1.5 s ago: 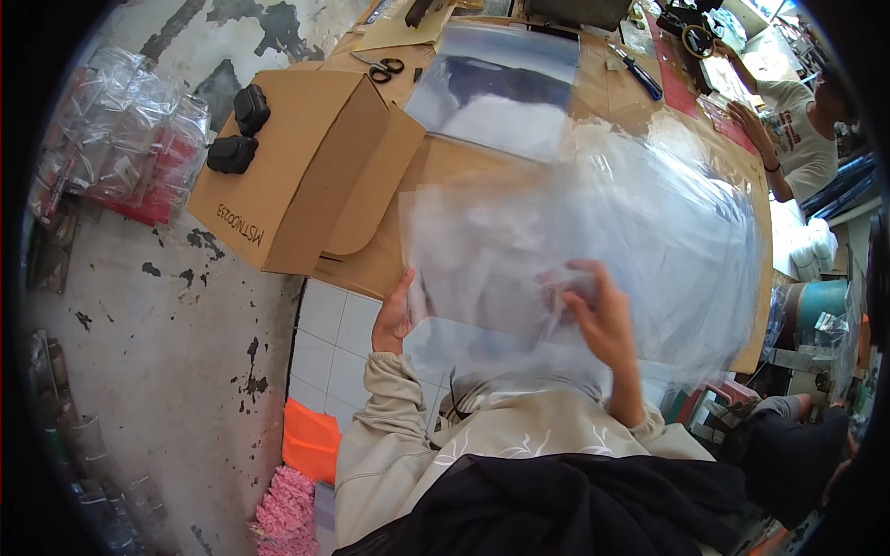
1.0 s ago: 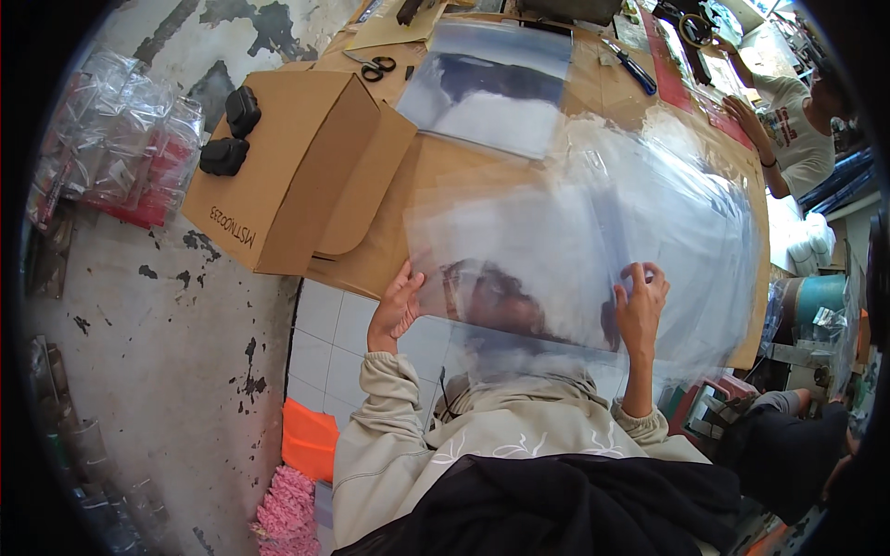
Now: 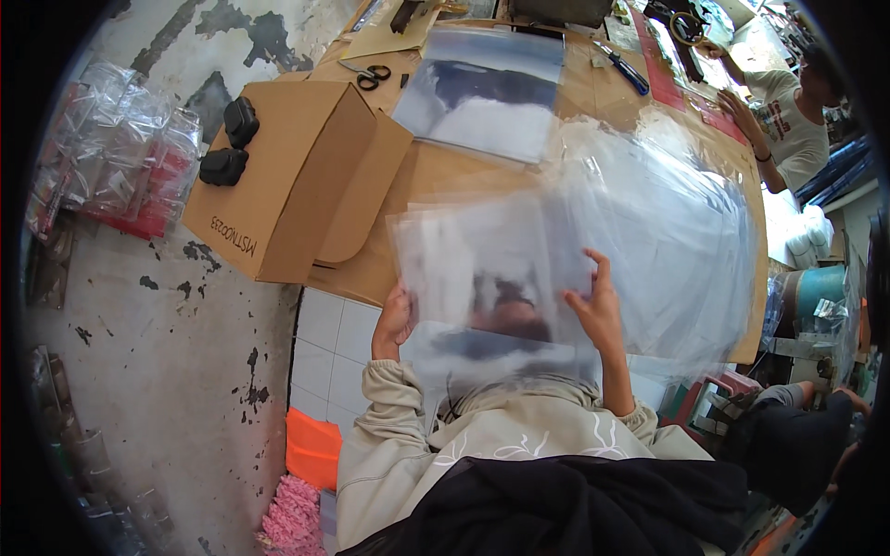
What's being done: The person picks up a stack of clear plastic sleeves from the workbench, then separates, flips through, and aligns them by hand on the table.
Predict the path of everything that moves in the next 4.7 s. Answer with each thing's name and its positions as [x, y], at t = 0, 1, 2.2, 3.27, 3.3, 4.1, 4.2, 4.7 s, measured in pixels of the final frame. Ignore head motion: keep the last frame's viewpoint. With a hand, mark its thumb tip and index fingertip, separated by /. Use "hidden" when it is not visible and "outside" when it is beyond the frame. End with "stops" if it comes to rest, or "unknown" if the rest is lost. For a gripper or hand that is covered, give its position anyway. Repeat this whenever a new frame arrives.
stack of clear plastic sleeves: [494, 289] [512, 287] [501, 294] [515, 285] [515, 285] [514, 290] [510, 292] [494, 295]
left hand: [420, 282]/[424, 260] [427, 275]/[431, 259] [384, 274]/[427, 263] [409, 274]/[434, 264] stops
right hand: [574, 288]/[592, 252] [599, 280]/[608, 257] [594, 280]/[603, 262] [597, 273]/[607, 247] [598, 272]/[607, 247] [597, 276]/[597, 251] [595, 274]/[594, 251] [571, 311]/[570, 287]

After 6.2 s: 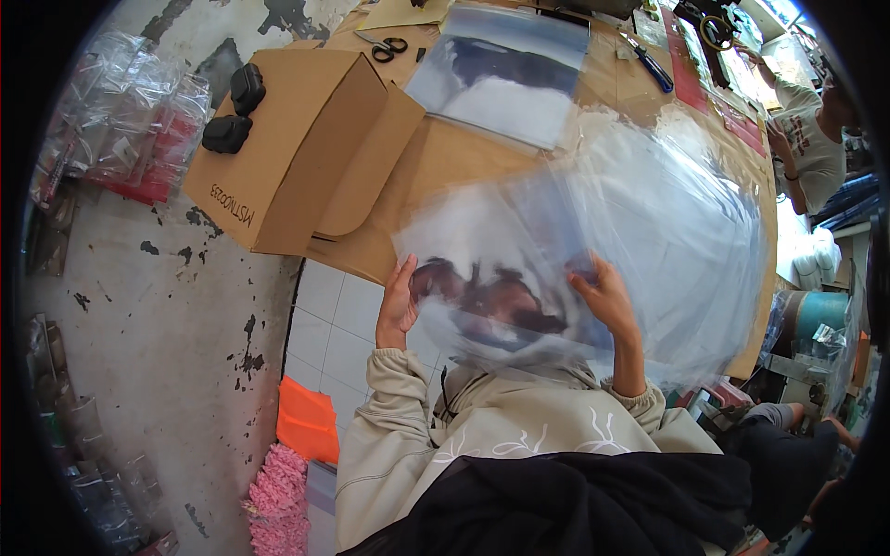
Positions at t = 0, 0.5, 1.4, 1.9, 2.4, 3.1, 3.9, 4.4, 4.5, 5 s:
stack of clear plastic sleeves: [501, 275] [513, 275] [520, 278] [524, 279] [525, 282] [548, 282] [536, 291] [517, 236] [511, 234] [553, 98]
left hand: [410, 255]/[420, 248] [408, 257]/[425, 242] [375, 252]/[425, 237] [388, 251]/[428, 241] [392, 251]/[430, 240] [389, 252]/[428, 239] [472, 327]/[459, 307] [447, 259]/[425, 234] [448, 259]/[425, 222] [442, 182]/[411, 125]
right hand: [570, 279]/[574, 264] [590, 286]/[605, 262] [607, 291]/[611, 270] [610, 284]/[611, 260] [611, 285]/[605, 261] [617, 278]/[621, 249] [612, 291]/[613, 235] [593, 259]/[608, 232] [588, 258]/[602, 230] [631, 195]/[648, 167]

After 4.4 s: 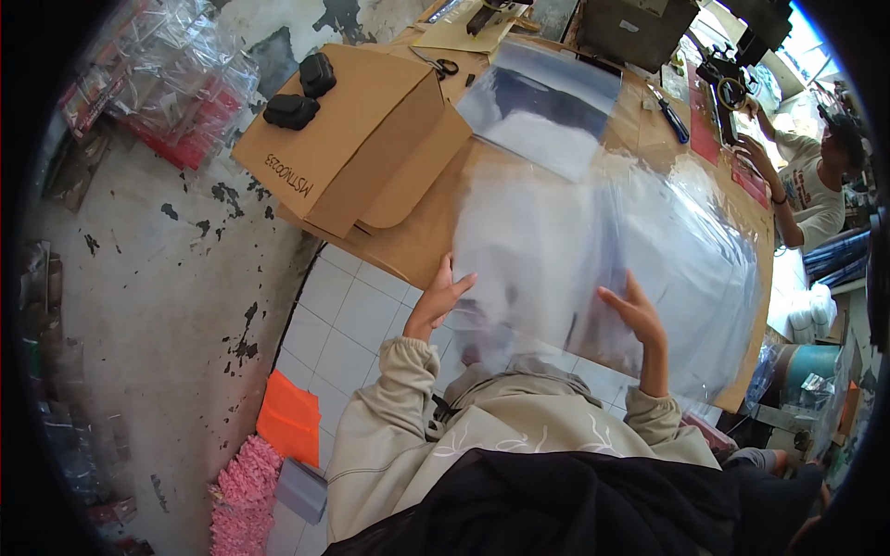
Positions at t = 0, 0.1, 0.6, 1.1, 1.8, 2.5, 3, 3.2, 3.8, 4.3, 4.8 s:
stack of clear plastic sleeves: [537, 257] [532, 254] [594, 134] [543, 206] [555, 197] [562, 223] [660, 249] [731, 288] [623, 236] [511, 255] [532, 260]
single clear plastic sleeve: hidden hidden hidden hidden hidden hidden hidden [586, 81] [473, 230] hidden hidden
left hand: [471, 269]/[451, 244] [472, 268]/[454, 232] [492, 189]/[473, 135] [462, 210]/[457, 193] [459, 200]/[452, 179] [486, 252]/[473, 232] [556, 168]/[557, 104] [586, 94]/[588, 18] [458, 221]/[442, 196] [455, 216]/[455, 218] [440, 216]/[457, 216]
right hand: [603, 285]/[618, 263] [599, 285]/[614, 261] [647, 224]/[663, 201] [611, 239]/[632, 219] [651, 228]/[662, 207] [612, 244]/[640, 229] [730, 269]/[736, 247] [786, 326]/[794, 306] [719, 268]/[720, 247] [587, 239]/[594, 215] [598, 241]/[604, 219]

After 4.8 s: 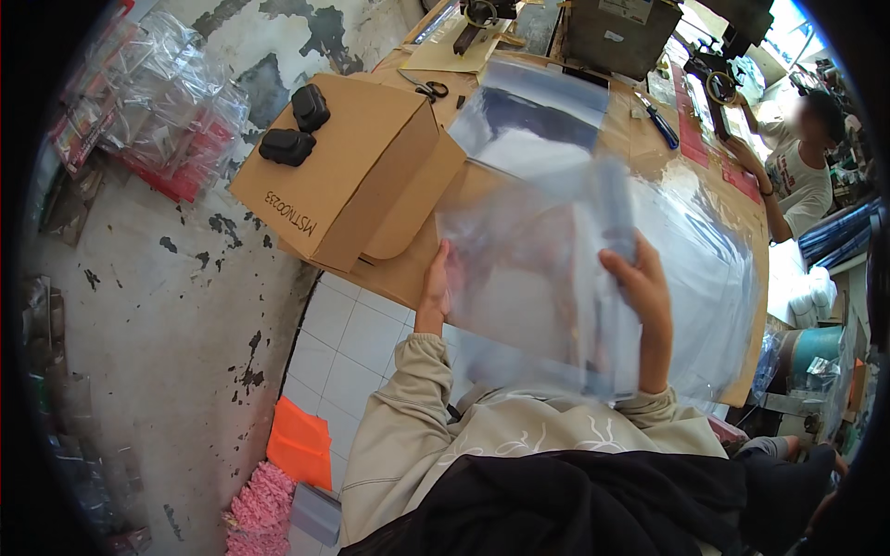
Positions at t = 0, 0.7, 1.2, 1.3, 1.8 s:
stack of clear plastic sleeves: [535, 278] [547, 264] [545, 273] [545, 273] [570, 183]
left hand: [443, 239]/[459, 237] [455, 235]/[476, 234] [476, 248]/[467, 235] [488, 253]/[472, 234] [486, 238]/[432, 204]
right hand: [599, 257]/[603, 235] [612, 240]/[604, 226] [602, 236]/[620, 219] [598, 240]/[612, 226] [621, 233]/[627, 215]

